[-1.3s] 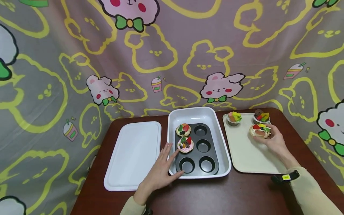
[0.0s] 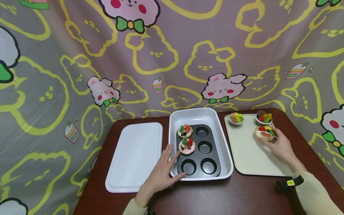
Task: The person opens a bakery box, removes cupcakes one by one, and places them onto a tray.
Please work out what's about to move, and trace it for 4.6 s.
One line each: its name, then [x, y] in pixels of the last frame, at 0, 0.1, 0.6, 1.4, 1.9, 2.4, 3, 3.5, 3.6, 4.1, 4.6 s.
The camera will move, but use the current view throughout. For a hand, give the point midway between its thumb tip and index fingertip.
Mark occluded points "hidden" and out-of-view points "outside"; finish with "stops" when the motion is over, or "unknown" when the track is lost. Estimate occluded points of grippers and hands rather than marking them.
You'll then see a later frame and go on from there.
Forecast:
right hand: [266, 133] [266, 133] [259, 129] [215, 123] [196, 126] [186, 128] [182, 129] [182, 128] [181, 129] [182, 130] [182, 133]

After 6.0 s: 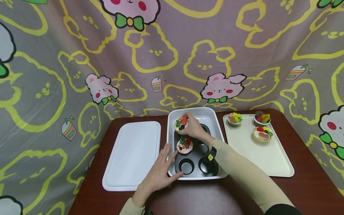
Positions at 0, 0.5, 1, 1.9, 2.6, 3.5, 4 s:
cream cupcake with dark berries and strawberry slices: [181, 124] [187, 123] [193, 124] [204, 125] [229, 128] [238, 135] [238, 136]
right hand: [180, 125] [185, 123] [191, 124] [204, 124] [229, 128] [238, 136] [238, 137]

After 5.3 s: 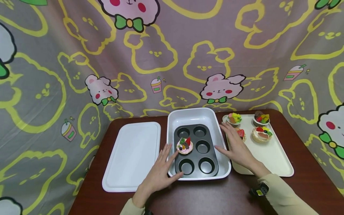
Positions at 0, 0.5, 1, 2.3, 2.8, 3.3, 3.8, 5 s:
pink frosted cupcake with a strawberry: [185, 146] [185, 146] [185, 146] [185, 146] [186, 144] [188, 139] [190, 135] [223, 133]
right hand: [217, 137] [193, 145] [184, 147] [185, 147] [185, 147] [188, 142] [190, 137] [224, 134]

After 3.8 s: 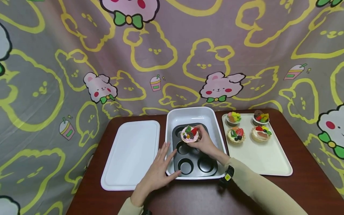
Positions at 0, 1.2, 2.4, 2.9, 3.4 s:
pink frosted cupcake with a strawberry: [190, 134] [222, 132] [265, 148] [265, 151] [265, 152]
right hand: [190, 136] [223, 134] [265, 150] [265, 153] [266, 154]

